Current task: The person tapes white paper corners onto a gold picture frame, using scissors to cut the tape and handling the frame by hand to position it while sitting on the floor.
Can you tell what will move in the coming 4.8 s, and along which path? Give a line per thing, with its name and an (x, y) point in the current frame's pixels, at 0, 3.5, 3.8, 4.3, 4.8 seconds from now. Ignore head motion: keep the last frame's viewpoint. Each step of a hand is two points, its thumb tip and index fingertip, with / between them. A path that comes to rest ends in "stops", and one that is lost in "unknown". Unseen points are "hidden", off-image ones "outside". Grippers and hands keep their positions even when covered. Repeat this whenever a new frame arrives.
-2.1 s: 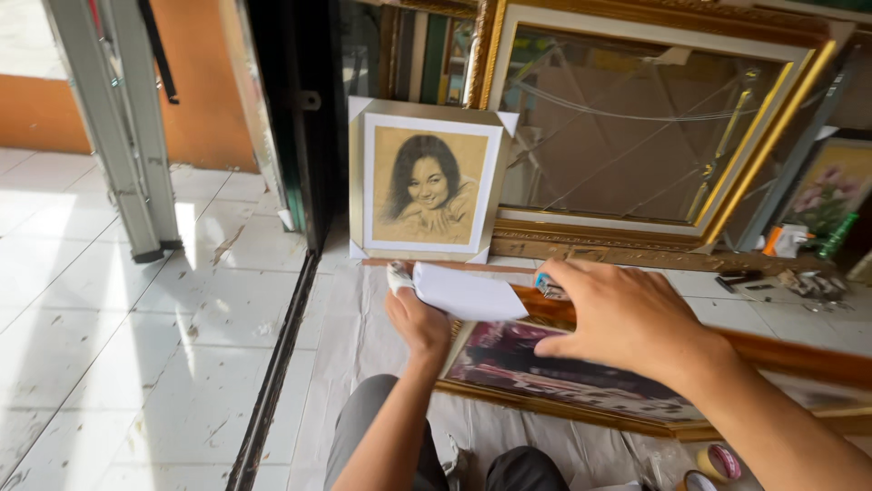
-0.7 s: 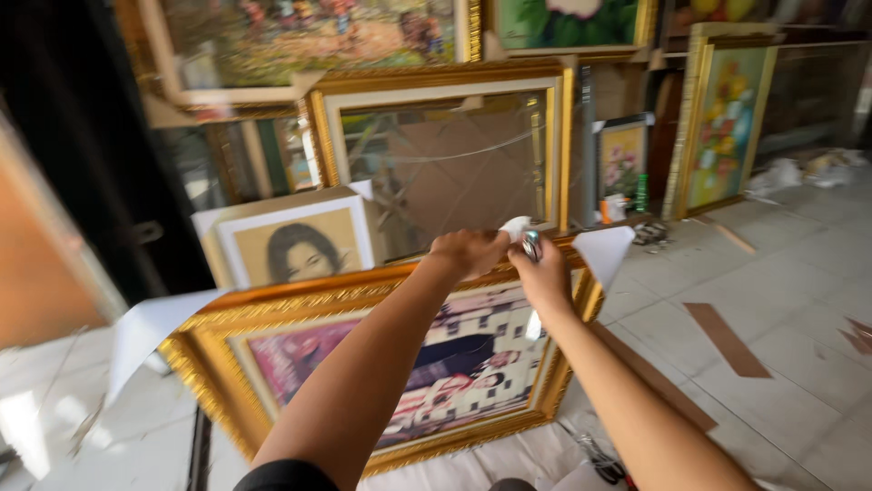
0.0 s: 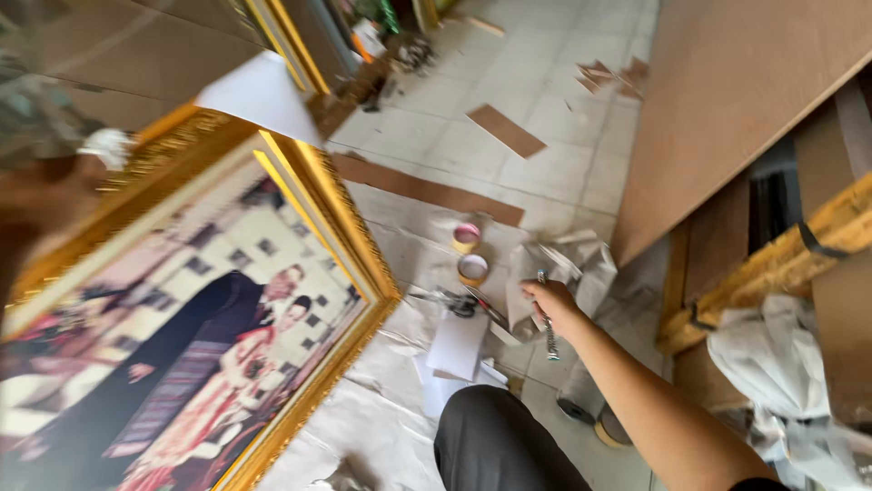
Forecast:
gold picture frame with couple photo: (157, 348) (264, 269) (156, 292) outside outside
small blue and metal stapler: (546, 321) (564, 276) (476, 238) outside outside
left hand: (135, 121)/(138, 96) (216, 186)/(211, 166) (77, 156)/(63, 131) outside outside
right hand: (512, 282)/(517, 294) (541, 272)/(555, 287) (441, 213)/(445, 217) outside outside

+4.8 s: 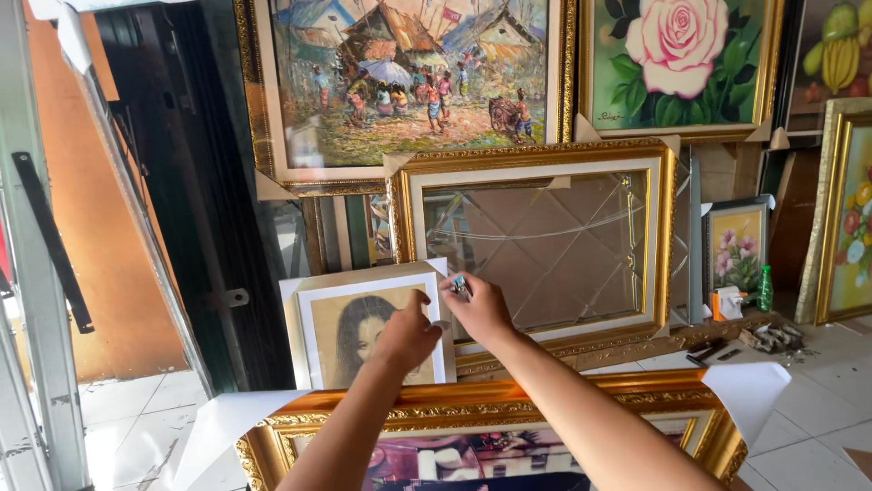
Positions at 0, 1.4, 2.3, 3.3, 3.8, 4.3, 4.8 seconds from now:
small blue and metal stapler: (459, 286) (455, 301) (443, 306) (451, 309) (427, 291) (397, 319) (398, 325)
left hand: (446, 328)/(436, 303) (438, 322)/(437, 310) (462, 346)/(469, 336) (455, 344)/(462, 335) (442, 314)/(442, 307) (387, 294)/(381, 293) (399, 290)/(396, 295)
right hand: (436, 298)/(431, 289) (426, 296)/(425, 287) (428, 289)/(428, 273) (452, 301)/(448, 286) (456, 298)/(450, 281) (414, 352)/(402, 330) (406, 374)/(397, 356)

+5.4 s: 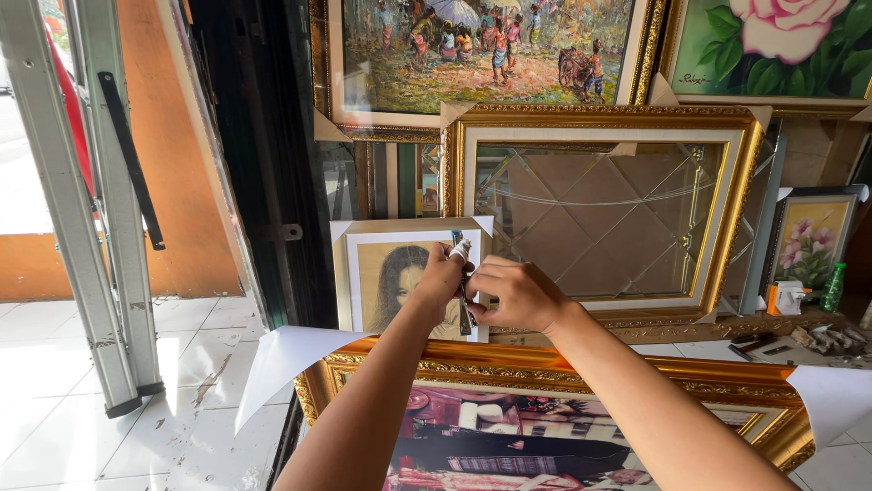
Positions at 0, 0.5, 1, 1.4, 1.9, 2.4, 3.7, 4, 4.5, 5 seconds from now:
small blue and metal stapler: (462, 282) (484, 287) (487, 291) (484, 290) (489, 260) (493, 261) (457, 259) stops
left hand: (469, 243)/(465, 251) (494, 261)/(494, 266) (498, 269)/(498, 264) (497, 273)/(496, 274) (489, 273)/(496, 270) (490, 274)/(495, 271) (451, 241)/(438, 238) stops
right hand: (456, 307)/(463, 302) (487, 262)/(483, 266) (490, 257)/(478, 251) (477, 268)/(477, 260) (484, 273)/(486, 275) (475, 268)/(483, 278) (494, 267)/(487, 262) (498, 268)/(491, 261) (498, 266)/(488, 255) (480, 259)/(480, 251)

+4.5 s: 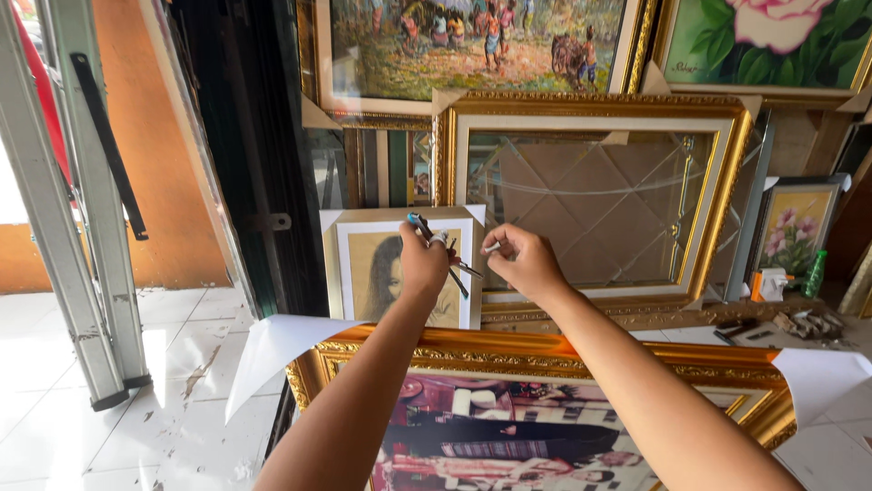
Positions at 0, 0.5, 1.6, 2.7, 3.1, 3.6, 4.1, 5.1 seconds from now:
gold picture frame with couple photo: (518, 430) (518, 430) (518, 430) (518, 430) (518, 430) (518, 430) (518, 430) outside
small blue and metal stapler: (443, 252) (444, 255) (443, 248) (443, 252) (433, 245) (450, 258) (474, 269) (525, 366)
white paper corner: (279, 345) (279, 345) (279, 345) (279, 345) (279, 345) (279, 345) (279, 345) outside
left hand: (439, 232)/(423, 222) (443, 233)/(427, 223) (446, 231)/(431, 213) (446, 234)/(433, 215) (433, 229)/(420, 214) (461, 256)/(454, 234) (492, 262)/(473, 259) (440, 419)/(436, 412)
right hand: (487, 258)/(477, 246) (468, 251)/(468, 242) (458, 278)/(460, 266) (467, 245)/(457, 249) (467, 258)/(468, 260) (469, 276)/(464, 255) (451, 289)/(462, 275) (533, 390)/(546, 388)

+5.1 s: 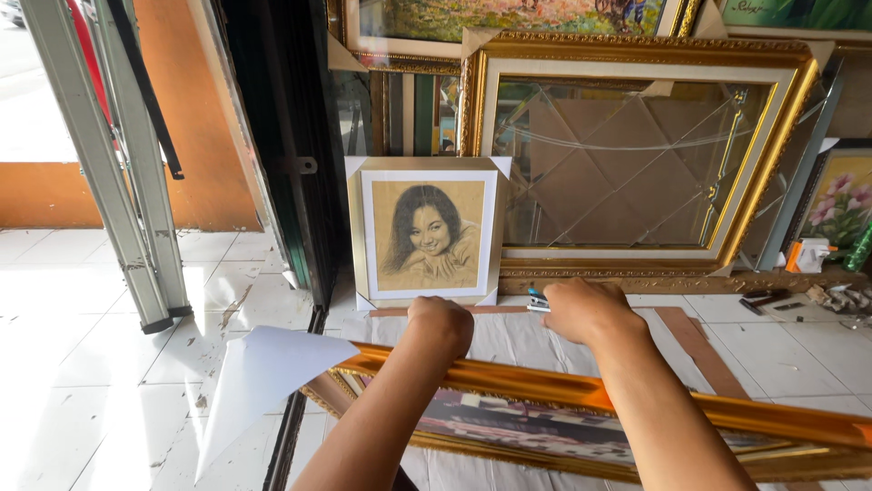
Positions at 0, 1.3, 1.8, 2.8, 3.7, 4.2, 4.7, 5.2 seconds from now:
gold picture frame with couple photo: (559, 423) (536, 346) (562, 377) (658, 341) (660, 348) (660, 354) (657, 358) (654, 360)
small blue and metal stapler: (540, 301) (505, 221) (486, 288) (504, 226) (505, 268) (511, 268) (504, 277) (507, 282)
white paper corner: (266, 371) (302, 283) (317, 292) (510, 288) (493, 303) (497, 298) (513, 318) (523, 315)
left hand: (456, 347)/(453, 342) (382, 321)/(378, 354) (328, 317)/(361, 310) (473, 321)/(494, 315) (444, 302)/(468, 292) (455, 295)/(481, 306) (499, 300)/(503, 312) (496, 333)/(479, 304)
right hand: (545, 322)/(558, 323) (499, 241)/(509, 225) (495, 333)/(480, 289) (491, 273)/(492, 245) (489, 305)/(501, 271) (505, 314)/(503, 273) (503, 333)/(468, 282) (502, 331)/(502, 297)

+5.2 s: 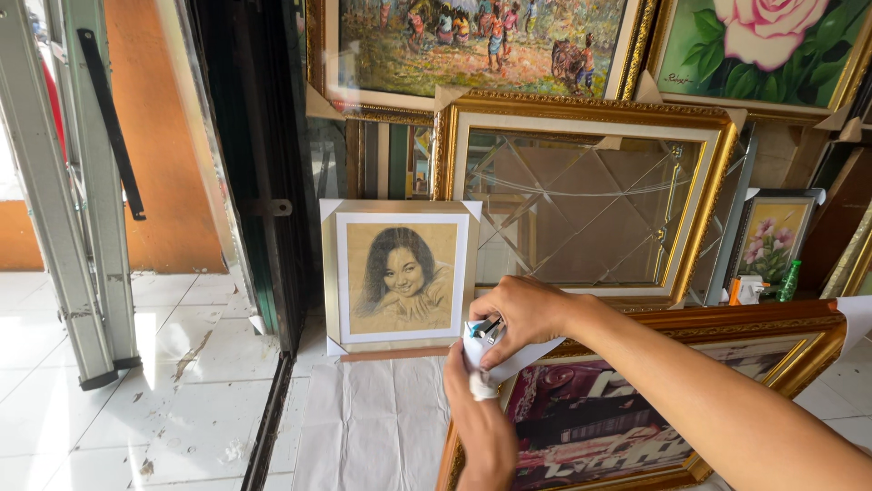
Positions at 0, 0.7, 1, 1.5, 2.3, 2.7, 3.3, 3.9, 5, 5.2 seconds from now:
gold picture frame with couple photo: (634, 406) (639, 410) (641, 414) (647, 425) (655, 429) (677, 446) outside outside outside outside
small blue and metal stapler: (485, 327) (494, 333) (471, 326) (466, 326) (464, 325) (471, 310) outside outside outside outside
white paper corner: (501, 360) (491, 366) (491, 370) (489, 377) (498, 373) (504, 373) outside outside outside outside
left hand: (476, 380)/(457, 350) (436, 347)/(464, 355) (434, 348)/(452, 368) (462, 333)/(467, 346) (465, 384)/(467, 360) (451, 376)/(470, 372) outside outside outside outside
right hand: (483, 378)/(480, 343) (481, 371)/(480, 334) (462, 339)/(498, 339) (457, 343)/(475, 334) (447, 333)/(490, 344) (445, 337)/(477, 331) outside outside outside outside

